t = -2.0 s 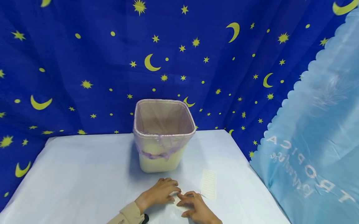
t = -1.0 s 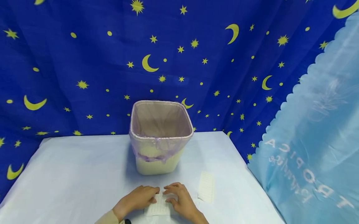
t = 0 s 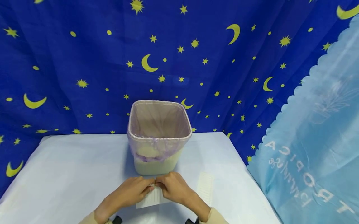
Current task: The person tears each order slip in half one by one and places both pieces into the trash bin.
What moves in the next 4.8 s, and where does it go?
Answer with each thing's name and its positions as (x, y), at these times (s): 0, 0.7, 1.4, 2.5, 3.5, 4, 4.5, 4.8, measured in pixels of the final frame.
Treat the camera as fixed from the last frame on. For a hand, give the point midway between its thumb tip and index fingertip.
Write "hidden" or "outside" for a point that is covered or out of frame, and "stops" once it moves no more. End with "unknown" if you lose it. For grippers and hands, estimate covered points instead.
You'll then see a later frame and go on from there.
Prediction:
white paper order slip: (153, 197) (154, 189) (158, 189) (150, 192) (153, 188) (153, 186) (155, 187) (152, 188)
left hand: (151, 191) (151, 180) (154, 179) (148, 186) (149, 186) (151, 185) (148, 192) (149, 192)
right hand: (155, 187) (155, 178) (157, 177) (156, 182) (151, 182) (153, 183) (151, 187) (151, 188)

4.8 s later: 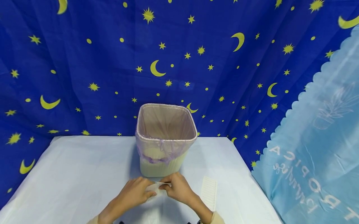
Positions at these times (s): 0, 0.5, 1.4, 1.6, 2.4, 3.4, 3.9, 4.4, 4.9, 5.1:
white paper order slip: (158, 189) (158, 188) (161, 183) (162, 183) (164, 170) (159, 133) (163, 121) (164, 124) (163, 127) (163, 128)
left hand: (155, 193) (155, 192) (158, 187) (158, 186) (152, 169) (150, 130) (150, 116) (153, 119) (151, 123) (150, 125)
right hand: (157, 188) (158, 189) (160, 184) (161, 183) (168, 170) (170, 129) (173, 116) (173, 119) (172, 123) (173, 124)

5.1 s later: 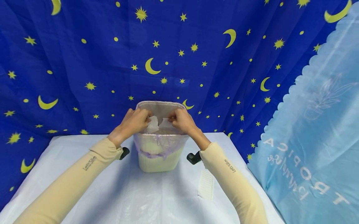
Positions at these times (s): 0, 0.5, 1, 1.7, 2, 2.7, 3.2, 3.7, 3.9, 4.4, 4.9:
left hand: (147, 121) (149, 122) (152, 121) (164, 126) (188, 140) (204, 173) (199, 181) (200, 183) (201, 183) (199, 183) (197, 187)
right hand: (168, 121) (168, 124) (172, 123) (189, 125) (194, 130) (191, 151) (197, 165) (200, 172) (199, 174) (199, 179) (200, 182)

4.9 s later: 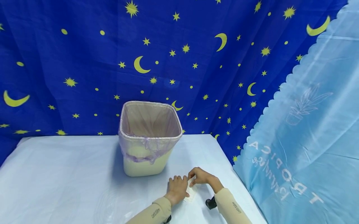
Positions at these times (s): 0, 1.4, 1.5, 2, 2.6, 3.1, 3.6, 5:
white paper order slip: (191, 189) (162, 192) (160, 193) (150, 190) (151, 184) (156, 181) (148, 181) (145, 180)
left hand: (185, 190) (155, 189) (153, 188) (146, 184) (145, 177) (145, 173) (144, 176) (142, 179)
right hand: (188, 185) (161, 185) (159, 183) (150, 178) (151, 175) (150, 170) (146, 174) (146, 178)

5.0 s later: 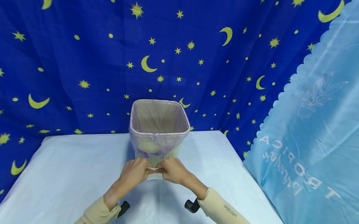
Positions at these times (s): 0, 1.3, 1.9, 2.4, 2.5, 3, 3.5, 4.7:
white paper order slip: (154, 173) (154, 174) (157, 172) (155, 174) (155, 174) (158, 171) (161, 163) (161, 117)
left hand: (152, 173) (151, 178) (151, 175) (153, 176) (153, 177) (154, 174) (158, 161) (146, 112)
right hand: (156, 172) (154, 174) (156, 173) (156, 176) (157, 176) (158, 172) (161, 159) (169, 112)

